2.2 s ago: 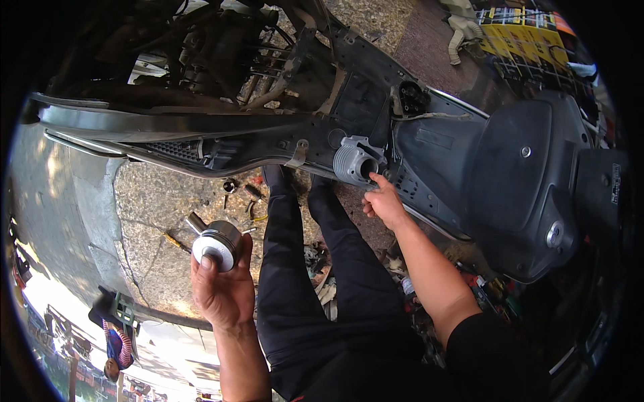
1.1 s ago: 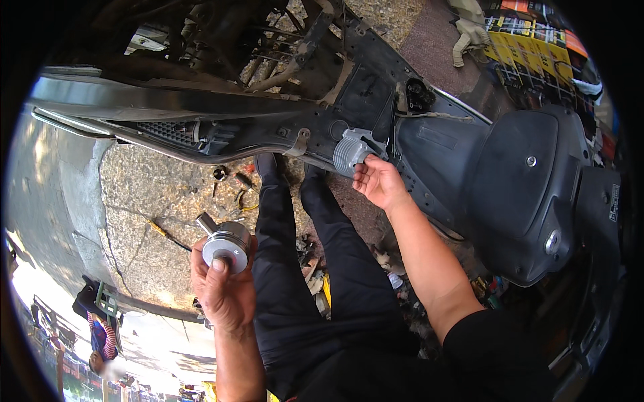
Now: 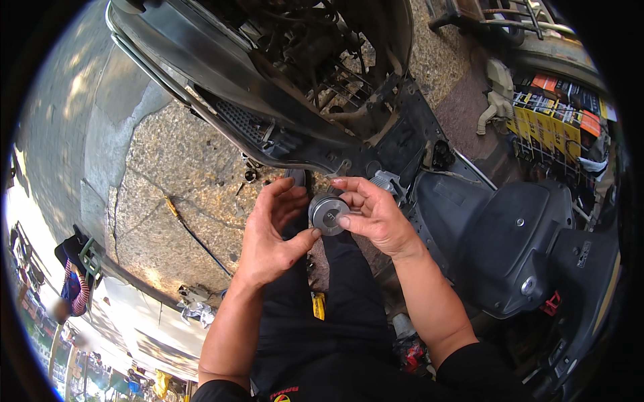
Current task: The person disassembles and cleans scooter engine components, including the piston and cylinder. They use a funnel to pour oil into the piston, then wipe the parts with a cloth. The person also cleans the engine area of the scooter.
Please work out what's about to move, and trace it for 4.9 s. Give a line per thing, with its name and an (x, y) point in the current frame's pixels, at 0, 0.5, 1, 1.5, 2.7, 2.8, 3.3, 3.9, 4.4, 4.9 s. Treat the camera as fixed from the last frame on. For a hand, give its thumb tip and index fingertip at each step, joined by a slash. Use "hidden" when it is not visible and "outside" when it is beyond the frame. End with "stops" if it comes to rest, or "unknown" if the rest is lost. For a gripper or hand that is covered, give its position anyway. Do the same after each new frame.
silver piston with wrist pin: (329, 214) (330, 206) (337, 201) (338, 200) (330, 198) (333, 198) (339, 197) (359, 183) (392, 181) (387, 183)
left hand: (319, 233)/(297, 184) (323, 223)/(320, 196) (315, 219)/(315, 182) (333, 224)/(316, 175) (326, 216)/(313, 163) (327, 215)/(314, 163) (329, 216)/(312, 159) (347, 208)/(335, 152) (382, 200)/(378, 148) (379, 202)/(370, 161)
right hand: (340, 223)/(331, 184) (340, 219)/(338, 189) (352, 207)/(343, 187) (354, 212)/(340, 192) (347, 220)/(343, 180) (348, 219)/(341, 182) (349, 219)/(347, 174) (375, 215)/(367, 169) (396, 200)/(388, 166) (393, 200)/(387, 174)

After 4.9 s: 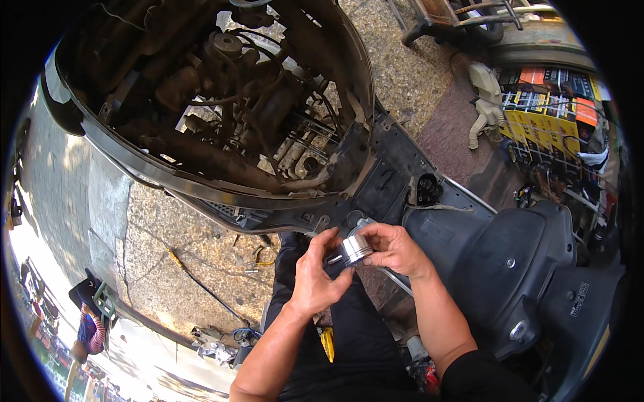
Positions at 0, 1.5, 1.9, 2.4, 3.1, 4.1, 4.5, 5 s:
silver piston with wrist pin: (355, 248) (386, 261) (378, 255) (385, 254) hidden hidden hidden hidden
left hand: (348, 269)/(334, 230) (342, 288)/(333, 261) (329, 292)/(321, 267) (323, 292)/(311, 267) (227, 332)/(216, 319) (160, 356)/(158, 350) (96, 313)/(96, 305) (64, 255)/(63, 254)
right hand: (364, 263)/(356, 237) (383, 272)/(391, 261) (376, 265)/(385, 255) (382, 265)/(395, 248) (345, 275)/(352, 258) (232, 302)/(243, 288) (188, 267)/(200, 261) (53, 110)/(64, 100)

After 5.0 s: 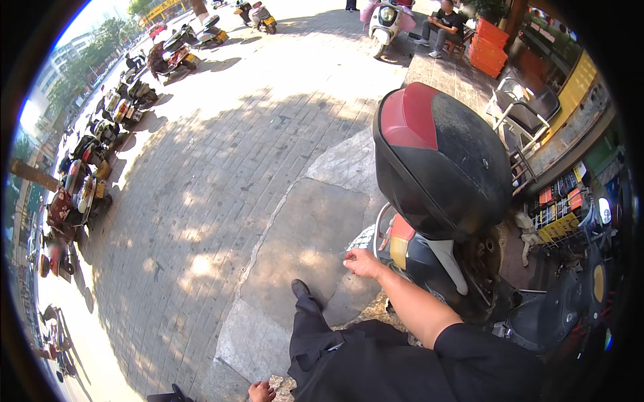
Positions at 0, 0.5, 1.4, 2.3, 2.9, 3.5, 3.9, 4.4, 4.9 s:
blue and white rag: (441, 150) (441, 150) (441, 150) (434, 151) (427, 137) (395, 131) (393, 125) (387, 131) (390, 130)
long metal socket: hidden hidden (445, 185) (445, 185) (445, 185) (445, 192) (449, 203) (422, 191) (428, 183)
left hand: (264, 382)/(263, 381) (243, 170)/(241, 168) (287, 115)/(286, 117) (374, 105)/(370, 108) (417, 117)/(415, 122) (398, 101)/(392, 107) (396, 99)/(392, 105) (388, 96)/(385, 102) (390, 100)/(386, 105)
right hand: (344, 263)/(347, 258) (335, 207)/(339, 210) (391, 145)/(396, 151) (446, 150)/(451, 150) (426, 129)/(427, 131) (438, 194)/(442, 200) (442, 204)/(445, 211) (411, 193)/(411, 198) (422, 187)/(424, 192)

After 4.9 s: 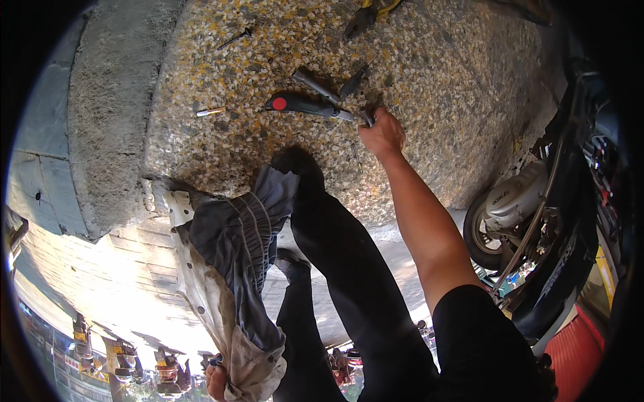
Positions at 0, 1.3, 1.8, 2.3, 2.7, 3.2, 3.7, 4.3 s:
blue and white rag: (231, 276) (252, 266) (234, 155) (228, 210) (319, 376) outside (465, 393) (506, 367)
long metal socket: (367, 119) (357, 83) (328, 82) (327, 151) (343, 383) (422, 370) (447, 370) (447, 354)
short black screwdriver: (352, 83) hidden (308, 85) (311, 145) (339, 392) (426, 373) (450, 369) (446, 354)
black utility knife with red knob: (306, 106) (306, 106) (300, 101) (296, 168) (292, 386) (405, 397) (467, 368) (508, 339)
silver tube socket wrench: (316, 86) (316, 86) hidden hidden hidden (413, 395) (472, 367) (511, 340)
left hand: (206, 370)/(219, 358) (259, 348)/(253, 342) (298, 105)/(293, 105) (314, 170)/(312, 160) (295, 379)/(290, 355) (404, 398)/(411, 385) (468, 367)/(473, 360) (509, 339)/(512, 334)
right hand: (364, 129)/(374, 121) (343, 91)/(350, 89) (323, 95)/(324, 84) (320, 165)/(320, 154) (326, 378)/(329, 363) (412, 368)/(411, 364) (445, 362)/(444, 363) (443, 348)/(442, 348)

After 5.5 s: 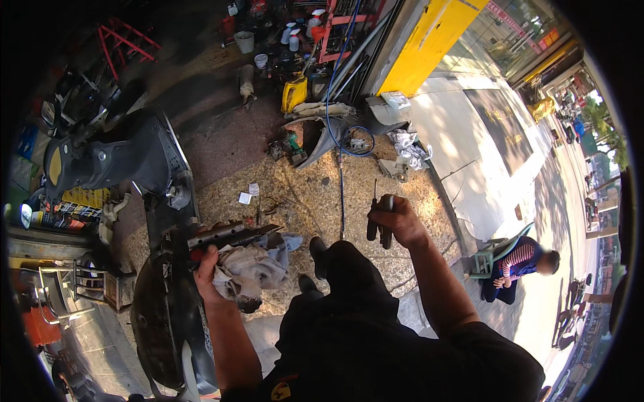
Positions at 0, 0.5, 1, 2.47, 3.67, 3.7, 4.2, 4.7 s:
blue and white rag: (254, 269) (214, 145) (199, 70) (238, 9) (239, 5) (238, 5) (237, 4) (235, 16)
long metal socket: (386, 215) (312, 112) (282, 59) (279, 11) outside outside outside (260, 4)
short black screwdriver: (373, 216) (302, 116) (277, 61) hidden hidden hidden hidden hidden
black utility knife with red knob: (231, 241) (190, 131) (191, 61) (233, 4) outside outside outside (250, 5)
silver tube socket wrench: (216, 233) (176, 125) (183, 58) hidden hidden hidden hidden hidden
left hand: (210, 250)/(208, 229) (168, 136)/(173, 130) (171, 64)/(175, 61) (227, 2)/(231, 3) outside outside outside (241, 9)/(242, 9)
right hand: (374, 216)/(378, 218) (303, 113)/(302, 112) (272, 62)/(273, 64) (269, 14)/(271, 14) outside outside outside (252, 3)/(253, 3)

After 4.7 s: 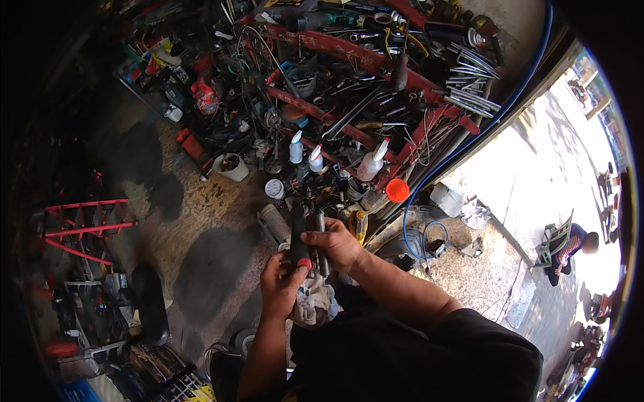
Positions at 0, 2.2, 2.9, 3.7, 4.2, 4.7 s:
blue and white rag: (315, 301) (262, 293) (288, 269) (281, 258) (265, 252) (269, 264)
black utility knife with red knob: (299, 239) (336, 175) hidden hidden hidden hidden
left hand: (301, 268)/(294, 257) (260, 306)/(261, 307) (267, 291)/(272, 299) (265, 280)/(268, 284) (253, 283)/(254, 282) (249, 280)/(249, 278)
right hand: (303, 237)/(301, 229) (336, 176)/(336, 175) (357, 106)/(359, 100) (316, 154)/(313, 151) (332, 72)/(329, 70) (337, 78)/(333, 78)

